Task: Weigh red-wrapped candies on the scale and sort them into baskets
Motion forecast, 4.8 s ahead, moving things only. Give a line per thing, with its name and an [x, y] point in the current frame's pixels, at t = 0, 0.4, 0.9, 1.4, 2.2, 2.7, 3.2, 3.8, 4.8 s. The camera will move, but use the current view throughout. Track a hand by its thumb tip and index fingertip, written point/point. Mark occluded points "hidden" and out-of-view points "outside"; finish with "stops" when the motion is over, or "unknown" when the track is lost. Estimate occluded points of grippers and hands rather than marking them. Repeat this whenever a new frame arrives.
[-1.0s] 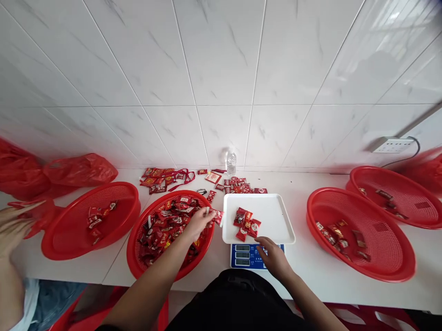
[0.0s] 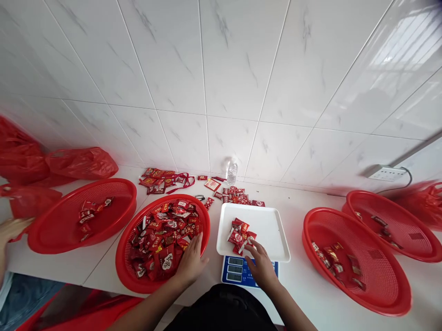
left hand: [204, 258]/[203, 235] [208, 248]/[210, 233] [227, 246]/[230, 227] [233, 253]/[238, 237] [235, 251]/[237, 229] [235, 248]/[235, 232] [237, 245]/[235, 234] [235, 248]/[235, 236] [237, 244]/[236, 230]
right hand: [249, 256]/[244, 247] [251, 259]/[246, 250] [247, 257]/[243, 243] [245, 237]/[242, 226] [251, 250]/[248, 236] [259, 232]/[257, 230] [242, 250]/[243, 242] [248, 250]/[245, 246] [253, 245]/[248, 242]

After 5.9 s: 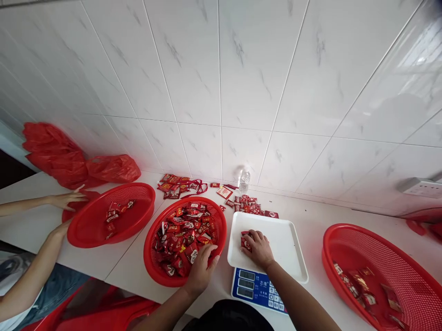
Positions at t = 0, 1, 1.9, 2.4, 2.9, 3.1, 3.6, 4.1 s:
bunch of red-wrapped candies: [247, 241] [283, 273] [271, 283] [266, 280] [268, 277] [270, 278] [268, 278] [267, 281]
left hand: [217, 256]/[218, 248] [259, 258]/[258, 237] [262, 263]/[262, 252] [261, 282]/[271, 273] [258, 279]/[267, 275] [262, 283]/[270, 275] [264, 291]/[271, 280] [261, 272]/[265, 265]
right hand: [243, 246]/[242, 237] [290, 253]/[279, 256] [276, 262]/[263, 266] [267, 259]/[255, 260] [272, 259]/[261, 259] [274, 259]/[261, 257] [270, 258]/[258, 261] [269, 256]/[259, 260]

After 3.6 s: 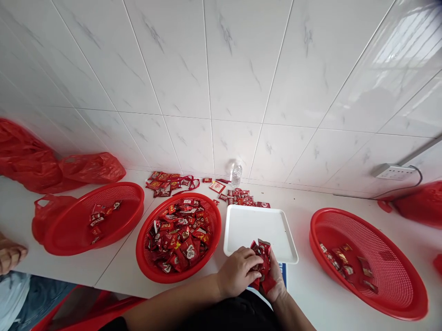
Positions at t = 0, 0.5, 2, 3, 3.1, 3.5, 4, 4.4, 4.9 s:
bunch of red-wrapped candies: [262, 265] [262, 267] [264, 274] [310, 260] [312, 262] [315, 259] [333, 262] [371, 262] [362, 261]
left hand: [260, 277]/[266, 266] [257, 260]/[260, 253] [232, 246]/[233, 229] [219, 242]/[219, 224] [219, 242]/[219, 224] [215, 246]/[217, 226] [214, 248]/[217, 227] [215, 246]/[217, 225] [217, 249]/[218, 228]
right hand: [264, 246]/[253, 250] [263, 245]/[254, 249] [265, 249]/[256, 253] [323, 249]/[311, 241] [326, 250]/[314, 243] [328, 248]/[316, 240] [348, 249]/[329, 238] [402, 260]/[375, 247] unknown

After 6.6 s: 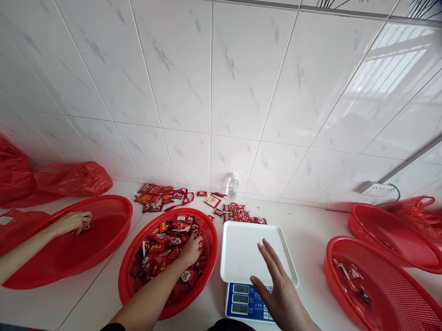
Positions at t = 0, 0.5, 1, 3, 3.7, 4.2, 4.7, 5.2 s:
bunch of red and orange wrapped candies: hidden [200, 233] [248, 251] [246, 254] [246, 249] [250, 256] stops
left hand: [199, 248]/[202, 244] [209, 234]/[206, 229] [254, 260]/[252, 241] [203, 253]/[205, 247] [242, 244]/[239, 238] [232, 251]/[237, 241] [204, 270]/[205, 252] unknown
right hand: [258, 273]/[261, 244] [266, 250]/[333, 226] [263, 263]/[261, 247] [264, 269]/[259, 259] [257, 271]/[253, 257] [266, 243]/[276, 222] [250, 286]/[245, 274] [253, 284]/[247, 272]

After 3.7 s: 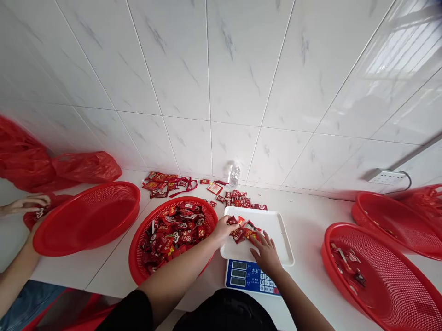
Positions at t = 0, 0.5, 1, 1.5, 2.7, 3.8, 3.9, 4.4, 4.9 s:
bunch of red and orange wrapped candies: [243, 230] [246, 235] [246, 235] [246, 235] [246, 235] [253, 229] [253, 228] [252, 226] [248, 224]
left hand: [239, 225]/[237, 220] [230, 231]/[235, 222] [205, 248]/[206, 232] unknown
right hand: [253, 249]/[250, 237] [258, 222]/[268, 203] [246, 261]/[241, 251] [248, 259]/[244, 249] [252, 257]/[247, 247] [256, 237]/[256, 219] [256, 234]/[254, 219] [253, 226]/[252, 217] [254, 219]/[250, 217]

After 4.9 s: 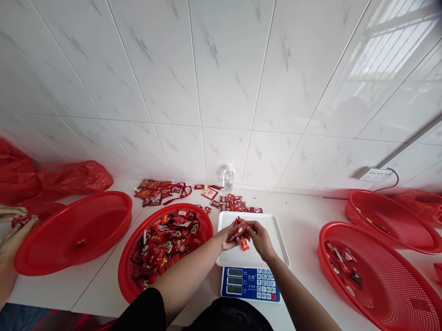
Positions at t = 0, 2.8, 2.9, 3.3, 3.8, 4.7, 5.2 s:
bunch of red and orange wrapped candies: [241, 231] hidden [103, 224] stops

